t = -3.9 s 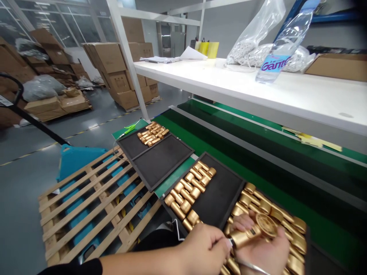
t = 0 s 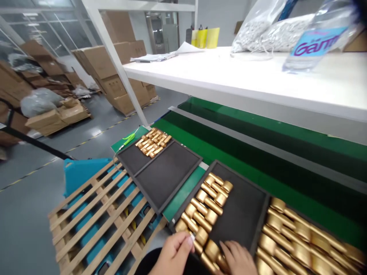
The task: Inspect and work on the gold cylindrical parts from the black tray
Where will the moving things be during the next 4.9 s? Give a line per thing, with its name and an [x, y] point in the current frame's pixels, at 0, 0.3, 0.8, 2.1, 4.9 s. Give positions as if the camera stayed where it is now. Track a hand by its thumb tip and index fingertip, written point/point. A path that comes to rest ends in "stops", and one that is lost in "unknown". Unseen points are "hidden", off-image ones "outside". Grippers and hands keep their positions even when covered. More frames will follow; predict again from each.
white charging cable plug: [192, 238] [217, 261] outside outside outside
gold handheld mini fan: [218, 256] [220, 241] [258, 239] [270, 254] hidden
gold handheld mini fan: [224, 184] [224, 184] [224, 184] [224, 184] [292, 261]
left hand: [193, 235]/[192, 253] [221, 261]/outside outside outside outside
right hand: [217, 265]/[215, 244] [228, 248]/[222, 236] [255, 235]/[256, 229] [292, 249]/[274, 250] [291, 242]/[272, 224]

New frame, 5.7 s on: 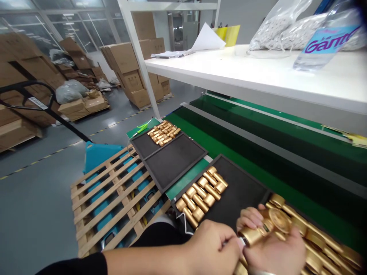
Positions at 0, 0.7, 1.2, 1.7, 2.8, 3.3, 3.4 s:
white charging cable plug: [241, 242] [251, 253] [229, 251] [212, 248] [235, 267] outside outside
gold handheld mini fan: [265, 228] [305, 228] outside outside stops
gold handheld mini fan: hidden [206, 239] [206, 239] [206, 239] outside outside [261, 274]
left hand: [238, 241]/[237, 259] [250, 258]/[246, 268] unknown
right hand: [286, 221]/[267, 209] [303, 229]/[268, 214] unknown

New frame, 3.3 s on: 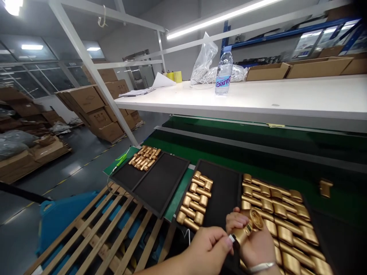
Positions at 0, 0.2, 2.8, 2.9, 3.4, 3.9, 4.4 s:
white charging cable plug: [232, 238] [231, 242] hidden hidden hidden [184, 205] [200, 209]
gold handheld mini fan: [248, 227] [245, 226] [138, 177] stops
gold handheld mini fan: [202, 177] [202, 177] [202, 177] [202, 177] [198, 177] [212, 172] [214, 191]
right hand: [248, 214]/[242, 211] [245, 215]/[240, 211] [187, 174]/[187, 171] [197, 176]/[198, 173] [196, 178]/[199, 172] [213, 166]/[207, 165] [199, 186]/[203, 182]

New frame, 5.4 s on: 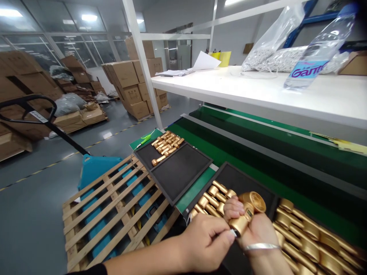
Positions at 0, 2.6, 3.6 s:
white charging cable plug: [233, 233] [220, 227] [246, 260]
gold handheld mini fan: [225, 190] [266, 225] [273, 253]
left hand: [233, 238]/[220, 245] [226, 232]/[225, 248] [245, 263]/outside
right hand: [238, 200]/[239, 199] [272, 214]/[265, 212] [287, 233]/[276, 238]

